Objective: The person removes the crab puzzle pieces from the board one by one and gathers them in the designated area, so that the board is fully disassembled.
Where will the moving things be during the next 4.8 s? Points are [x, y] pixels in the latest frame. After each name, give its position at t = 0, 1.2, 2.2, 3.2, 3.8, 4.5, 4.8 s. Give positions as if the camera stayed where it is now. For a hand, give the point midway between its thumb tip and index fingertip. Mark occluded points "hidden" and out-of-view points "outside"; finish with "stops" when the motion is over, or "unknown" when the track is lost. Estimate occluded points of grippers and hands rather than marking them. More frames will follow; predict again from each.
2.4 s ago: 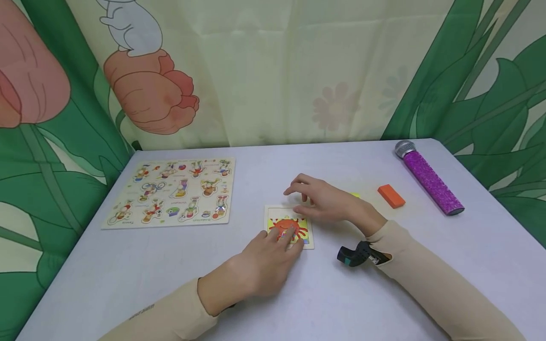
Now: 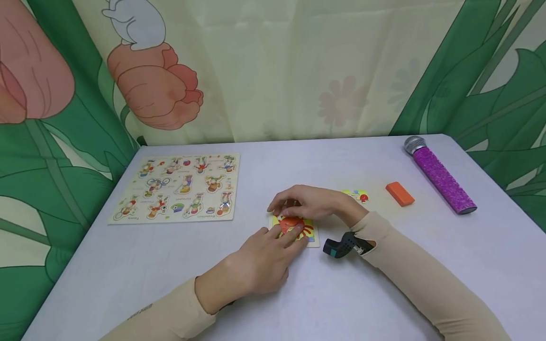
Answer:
yellow crab puzzle piece with orange legs: [277, 220] [278, 219] [278, 218] [282, 214] [283, 212] [301, 199] [314, 192]
right hand: [278, 215] [280, 220] [282, 219] [285, 214] [284, 214] [302, 201] [314, 196]

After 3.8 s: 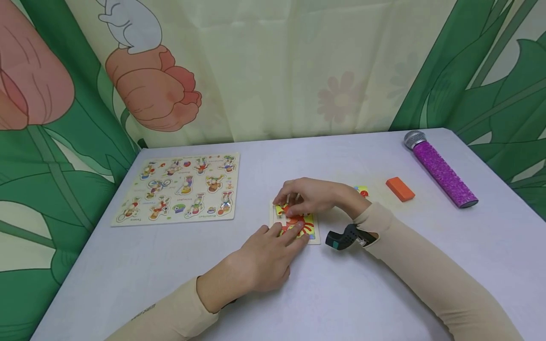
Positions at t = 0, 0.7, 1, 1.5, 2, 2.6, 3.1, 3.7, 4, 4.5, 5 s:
yellow crab puzzle piece with orange legs: [282, 210] [300, 197] [313, 190] [326, 194] [331, 203] [332, 209] [333, 211] [333, 210] [333, 211] [331, 211] hidden
right hand: [284, 212] [302, 199] [314, 194] [327, 196] [334, 205] [335, 210] [336, 210] [336, 211] [336, 212] [332, 207] [317, 210]

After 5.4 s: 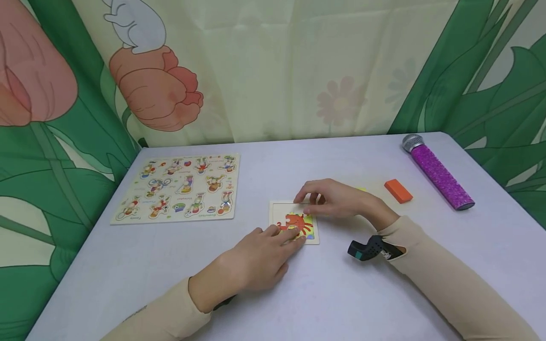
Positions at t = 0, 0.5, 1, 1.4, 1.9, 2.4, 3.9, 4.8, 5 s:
orange crab body puzzle piece: [293, 219] [293, 219] [293, 219] [292, 219] [293, 217] [294, 216] [300, 214] [323, 207] [327, 204]
right hand: [303, 210] [296, 213] [296, 216] [293, 219] [294, 218] [294, 222] [302, 218] [323, 211] [328, 209]

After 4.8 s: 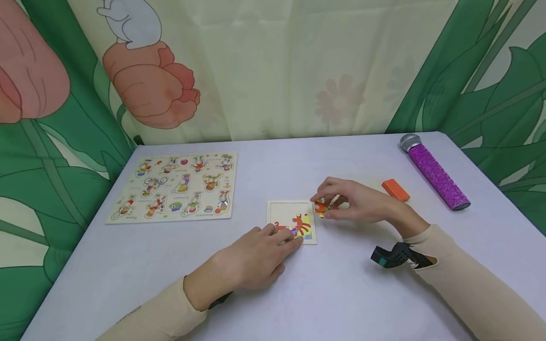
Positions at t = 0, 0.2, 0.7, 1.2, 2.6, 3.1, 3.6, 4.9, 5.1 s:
orange crab body puzzle piece: [321, 207] [325, 205] [332, 202] [343, 207] [348, 212] [349, 215] [349, 215] hidden hidden
right hand: [321, 211] [326, 209] [335, 205] [344, 209] [353, 210] [348, 207] [337, 206] [304, 214] [301, 216]

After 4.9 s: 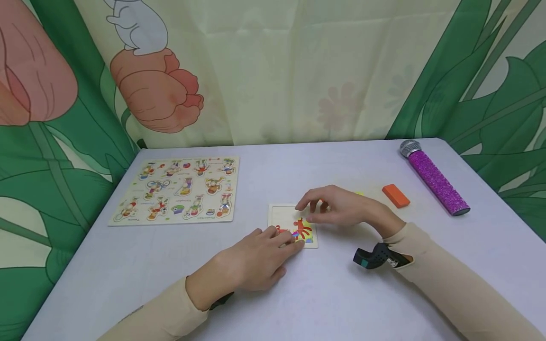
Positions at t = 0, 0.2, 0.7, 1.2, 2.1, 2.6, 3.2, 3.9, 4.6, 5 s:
yellow crab puzzle piece with orange legs: [304, 223] [304, 223] [304, 223] [303, 222] [307, 225] [305, 223] [307, 220] [326, 212] [347, 210] [356, 210]
right hand: [305, 217] [302, 218] [299, 221] [299, 225] [306, 231] [304, 229] [306, 224] [325, 215] [347, 213] [356, 213]

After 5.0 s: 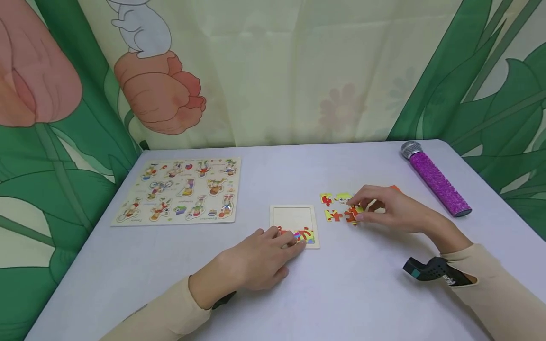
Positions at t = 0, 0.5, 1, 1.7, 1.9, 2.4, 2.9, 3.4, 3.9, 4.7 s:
yellow crab puzzle piece with orange legs: [357, 210] [367, 212] [371, 215] [369, 215] [369, 216] [366, 216] hidden hidden hidden hidden
left hand: [299, 260] [299, 260] [299, 260] [299, 260] [298, 260] [293, 253] [292, 253] [300, 268] [308, 274] [309, 274]
right hand: [357, 214] [367, 215] [372, 218] [371, 218] [370, 219] [369, 212] [352, 213] [332, 209] [312, 211] [289, 214]

